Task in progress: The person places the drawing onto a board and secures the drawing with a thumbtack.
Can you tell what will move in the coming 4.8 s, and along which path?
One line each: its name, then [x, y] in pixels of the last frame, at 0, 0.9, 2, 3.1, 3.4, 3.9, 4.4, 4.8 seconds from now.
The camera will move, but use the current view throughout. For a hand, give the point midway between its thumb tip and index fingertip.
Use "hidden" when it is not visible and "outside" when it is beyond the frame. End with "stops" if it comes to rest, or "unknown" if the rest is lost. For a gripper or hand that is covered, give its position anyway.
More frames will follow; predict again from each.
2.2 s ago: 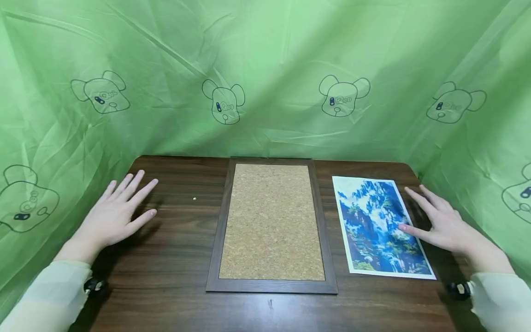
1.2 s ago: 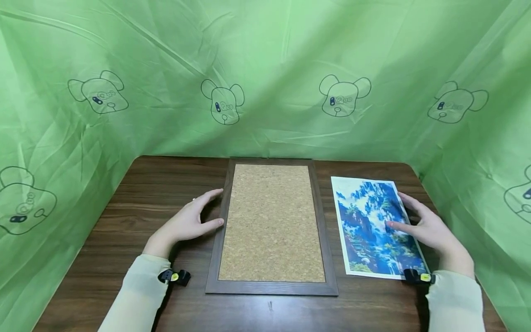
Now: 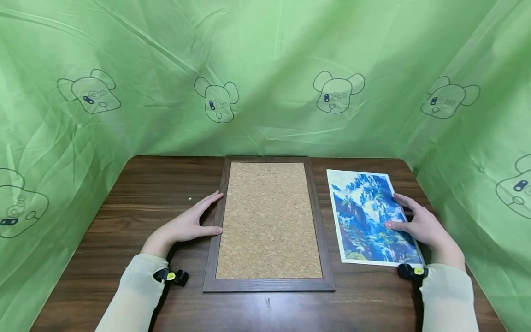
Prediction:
blue landscape drawing: [370, 216] [375, 200] [272, 204] [271, 212] [270, 212] [270, 215] stops
right hand: [392, 209] [399, 186] [296, 193] [303, 202] [303, 203] [303, 207] [303, 207] [299, 211]

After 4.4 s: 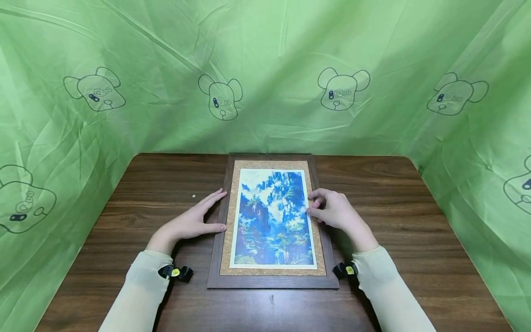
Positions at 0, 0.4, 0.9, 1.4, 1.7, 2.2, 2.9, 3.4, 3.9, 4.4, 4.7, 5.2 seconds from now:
small white thumbtack: [193, 196] [193, 196] [193, 196] [193, 196] [193, 196] [193, 195] [195, 195] [203, 187] [222, 175] [244, 168] [254, 168] [260, 169]

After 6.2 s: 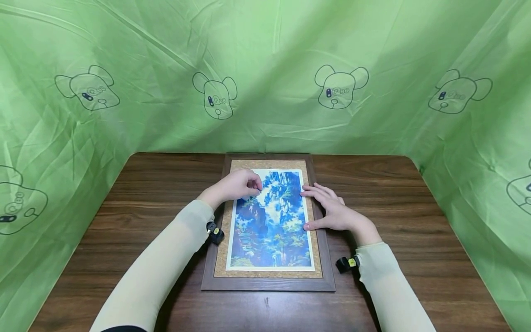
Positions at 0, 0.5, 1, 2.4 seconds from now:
small white thumbtack: [261, 191] [264, 182] [273, 171] [271, 171]
left hand: [259, 193] [263, 183] [272, 172] [270, 173]

